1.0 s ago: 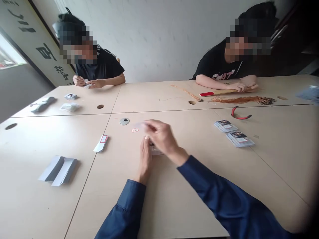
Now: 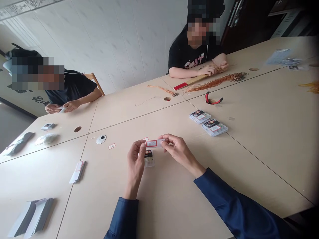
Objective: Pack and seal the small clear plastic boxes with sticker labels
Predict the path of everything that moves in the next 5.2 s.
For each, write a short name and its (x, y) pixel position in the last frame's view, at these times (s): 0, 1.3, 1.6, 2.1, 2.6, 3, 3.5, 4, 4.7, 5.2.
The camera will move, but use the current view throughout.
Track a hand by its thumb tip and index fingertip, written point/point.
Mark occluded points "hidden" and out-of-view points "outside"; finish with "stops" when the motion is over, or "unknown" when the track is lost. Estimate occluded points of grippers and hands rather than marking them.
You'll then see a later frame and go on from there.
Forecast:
white sticker backing strip: (155, 143) (149, 142) (147, 143) (144, 149) (141, 148) (141, 148) (143, 150) stops
red-bordered sticker label: (152, 143) (145, 144) (145, 144) hidden hidden hidden hidden hidden hidden hidden
left hand: (144, 144)/(146, 144) (142, 147)/(144, 149) (144, 148)/(146, 150) (144, 148)/(147, 150) (144, 149)/(147, 151) (144, 149)/(146, 151) (144, 148)/(147, 152) (147, 149)/(148, 154) stops
right hand: (161, 142)/(157, 140) (150, 145)/(150, 145) (148, 147)/(146, 149) (148, 149)/(146, 150) (148, 150)/(146, 150) (148, 150)/(146, 151) (148, 150)/(147, 152) (148, 150)/(148, 154) stops

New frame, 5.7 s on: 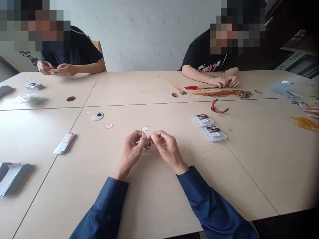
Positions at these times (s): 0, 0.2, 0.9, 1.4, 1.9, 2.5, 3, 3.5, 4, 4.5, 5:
white sticker backing strip: (147, 137) (146, 137) (147, 139) (149, 137) (149, 140) (150, 136) (149, 134) (153, 135) stops
left hand: (146, 137)/(146, 140) (147, 137)/(146, 141) (148, 136)/(146, 141) (147, 135)/(145, 141) (148, 137)/(146, 142) (149, 136)/(148, 138) (144, 132)/(145, 133) (143, 133)/(142, 131) (150, 135)/(150, 135) (149, 134)/(151, 139) (149, 135)/(150, 139)
right hand: (151, 136)/(150, 141) (148, 139)/(148, 142) (149, 138)/(148, 143) (151, 136)/(151, 142) (149, 139)/(150, 144) (150, 137)/(151, 142) (155, 132)/(150, 136) (152, 134)/(151, 133) (152, 134)/(151, 133) (152, 134)/(149, 134) (151, 135)/(149, 136)

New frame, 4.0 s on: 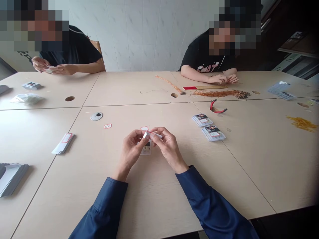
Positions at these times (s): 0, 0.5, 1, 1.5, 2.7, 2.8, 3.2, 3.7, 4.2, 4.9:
small clear plastic box with black printed card: (146, 148) (146, 148) (146, 148) (146, 148) (146, 148) (146, 148) (146, 148) (141, 132) (145, 132) (149, 136)
white sticker backing strip: (153, 135) (153, 135) (155, 136) (155, 136) (157, 137) (157, 137) (161, 134) (162, 133) (161, 134) (158, 139)
left hand: (149, 135)/(149, 135) (148, 134)/(150, 139) (148, 134)/(150, 138) (146, 134)/(145, 135) (145, 133)/(145, 136) (145, 132)/(145, 136) (141, 140)/(140, 133) (143, 141)/(134, 126) (145, 134)/(137, 125) (141, 135)/(144, 126)
right hand: (152, 134)/(150, 133) (152, 134)/(149, 134) (151, 135)/(149, 136) (150, 135)/(149, 136) (151, 136)/(150, 137) (151, 136)/(150, 137) (157, 131)/(157, 132) (156, 131)/(159, 131) (155, 131)/(156, 132) (150, 136)/(153, 136)

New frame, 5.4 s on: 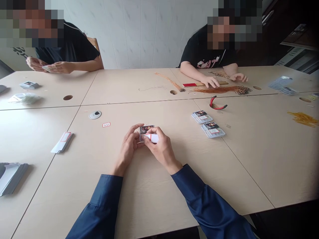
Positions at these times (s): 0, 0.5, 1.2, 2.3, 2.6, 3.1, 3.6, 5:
left hand: (139, 133)/(144, 125) (140, 133)/(144, 125) (144, 136)/(145, 126) stops

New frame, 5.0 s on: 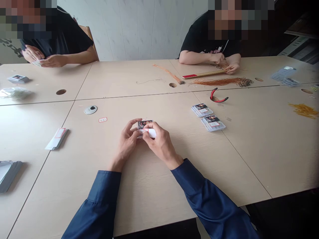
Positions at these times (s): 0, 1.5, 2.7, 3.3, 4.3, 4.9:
small clear plastic box with black printed card: (145, 128) (145, 128) (141, 124) (140, 124) (144, 124) (144, 125)
white sticker backing strip: (151, 133) (151, 132) (139, 134) (145, 127) (161, 116) (161, 116)
left hand: (142, 132)/(143, 120) (143, 130)/(142, 120) (137, 127)/(137, 119) (136, 130)/(134, 117) (149, 132)/(139, 118) (148, 132)/(139, 119)
right hand: (144, 132)/(144, 129) (145, 131)/(144, 129) (142, 131)/(142, 130) (154, 123)/(155, 129) (144, 131)/(148, 130) (147, 129)/(148, 132)

